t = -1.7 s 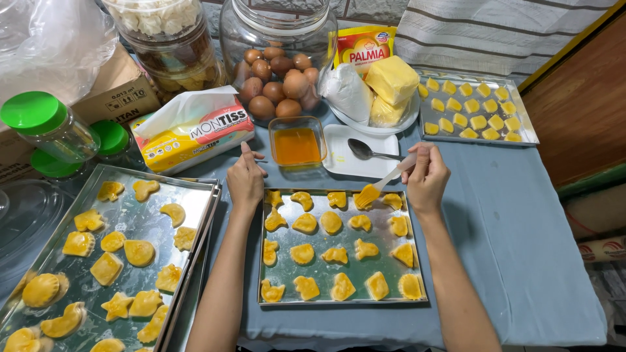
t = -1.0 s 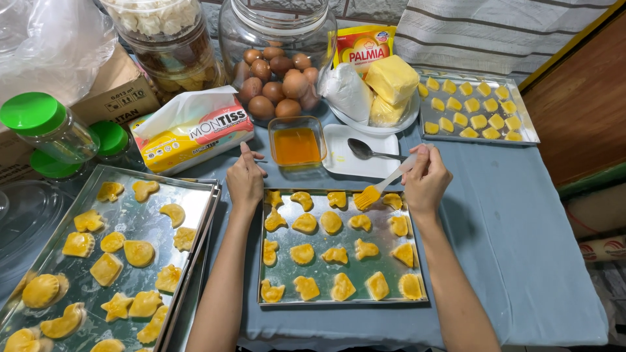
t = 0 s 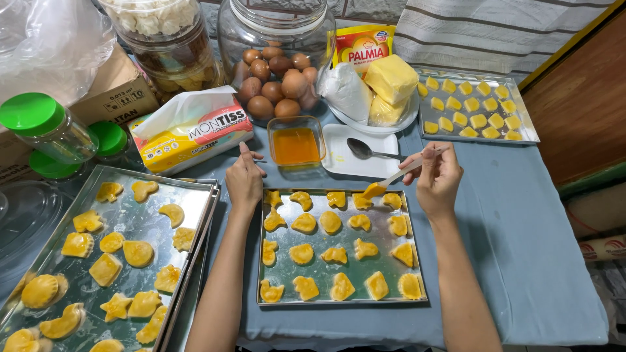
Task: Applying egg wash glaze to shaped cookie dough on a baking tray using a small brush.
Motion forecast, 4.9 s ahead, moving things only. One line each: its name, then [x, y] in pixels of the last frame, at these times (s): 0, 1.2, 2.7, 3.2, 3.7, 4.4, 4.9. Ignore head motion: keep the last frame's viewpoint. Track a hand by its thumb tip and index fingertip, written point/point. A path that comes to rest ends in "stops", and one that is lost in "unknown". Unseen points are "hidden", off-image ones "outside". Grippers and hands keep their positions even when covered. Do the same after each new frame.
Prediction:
pastry brush with yellow bristles and translucent handle: [397, 175] [386, 175] [393, 180] [386, 178] [388, 183] stops
right hand: [432, 147]/[421, 157] [396, 158]/[407, 161] [414, 163]/[419, 172] [400, 160]/[406, 168] [406, 160]/[410, 169] [405, 158]/[408, 167] [411, 159]/[413, 166]

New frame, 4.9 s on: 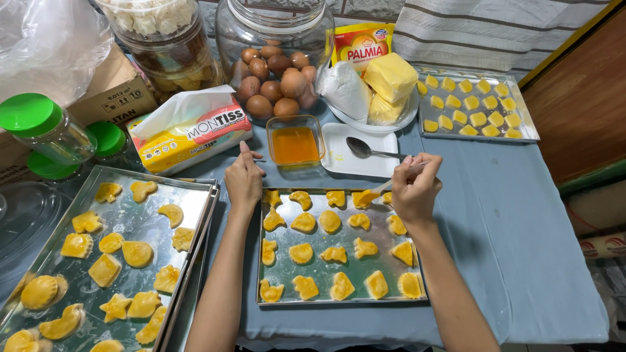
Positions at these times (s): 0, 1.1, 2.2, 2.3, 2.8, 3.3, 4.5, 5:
right hand: [410, 158]/[413, 165] [419, 158]/[420, 165] [423, 157]/[424, 162] [421, 156]/[422, 163] [423, 157]/[424, 164] [415, 155]/[416, 164] stops

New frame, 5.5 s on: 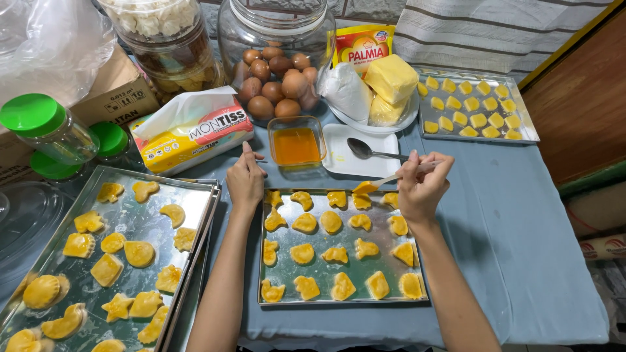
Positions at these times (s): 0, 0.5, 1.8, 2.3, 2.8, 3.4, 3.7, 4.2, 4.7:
pastry brush with yellow bristles and translucent handle: [392, 178] [370, 181] [373, 187] [377, 182] [382, 175] [379, 174] [337, 186] [335, 176] [341, 177]
right hand: [416, 155]/[420, 162] [380, 162]/[391, 168] [396, 164]/[401, 173] [400, 160]/[404, 166] [402, 157]/[409, 161] [412, 156]/[414, 158] [356, 165]/[360, 163] [356, 154]/[358, 151] [367, 161]/[369, 157]

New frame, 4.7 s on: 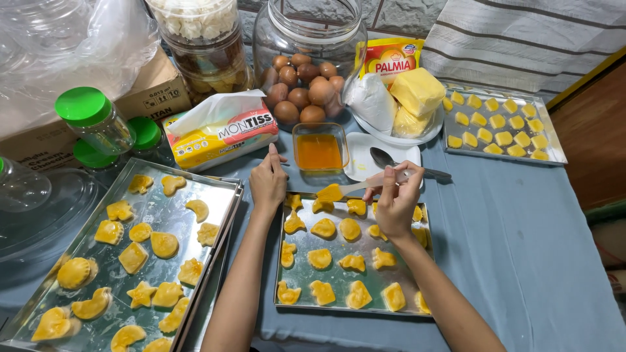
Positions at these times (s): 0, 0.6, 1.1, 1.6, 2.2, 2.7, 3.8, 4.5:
pastry brush with yellow bristles and translucent handle: [363, 185] [353, 191] [352, 192] [353, 190] [351, 192] [353, 191] [365, 186] [367, 185]
right hand: [391, 170]/[392, 167] [377, 177]/[378, 174] [375, 178]/[376, 176] [376, 178]/[378, 174] [372, 179]/[374, 175] [372, 180]/[375, 178] [391, 177]/[391, 175] [389, 177]/[389, 175]

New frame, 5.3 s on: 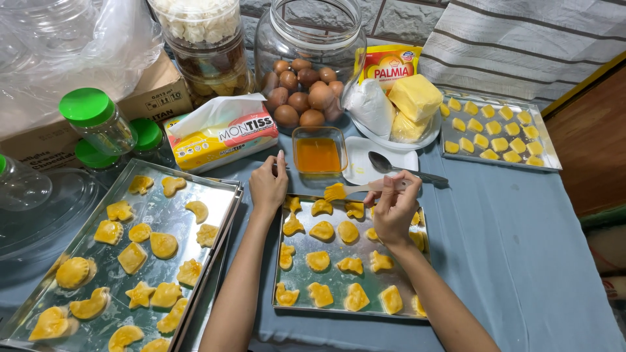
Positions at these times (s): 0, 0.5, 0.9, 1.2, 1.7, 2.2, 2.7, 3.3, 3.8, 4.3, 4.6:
pastry brush with yellow bristles and translucent handle: [366, 188] [361, 189] [360, 189] [362, 189] [366, 189] [360, 192] [345, 186] [337, 186] [347, 183] [350, 189] [357, 185]
left hand: [281, 152]/[286, 167] [282, 153]/[285, 168] [282, 153]/[286, 168] [282, 153]/[285, 168] [282, 153]/[286, 168] [282, 153]/[286, 167] [264, 151]/[283, 167] [255, 150]/[278, 165] [258, 150]/[278, 165] stops
right hand: [389, 179]/[389, 177] [389, 180]/[388, 178] [387, 180]/[387, 177] [384, 181]/[386, 177] [395, 180]/[392, 178] [388, 179]/[388, 177] [375, 171]/[376, 167] [363, 172]/[365, 168] [375, 166]/[375, 163] [374, 169]/[374, 166] [385, 168]/[383, 165]

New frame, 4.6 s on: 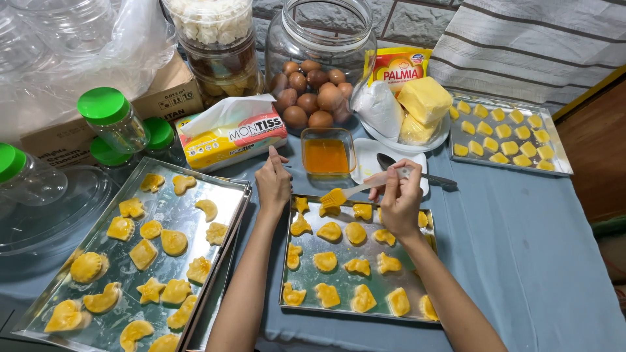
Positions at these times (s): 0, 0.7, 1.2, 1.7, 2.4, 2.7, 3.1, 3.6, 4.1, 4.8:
pastry brush with yellow bristles and translucent handle: [365, 186] [339, 191] [346, 185] [371, 180] [359, 187] [364, 189] [355, 184] [339, 189] [339, 188] [368, 181]
right hand: [394, 169]/[392, 167] [367, 180]/[364, 174] [375, 177]/[372, 170] [400, 168]/[399, 162] [385, 172]/[383, 168] [391, 168]/[386, 165] [391, 171]/[387, 167] [371, 178]/[367, 171] [372, 179]/[368, 173] [405, 170]/[398, 167]

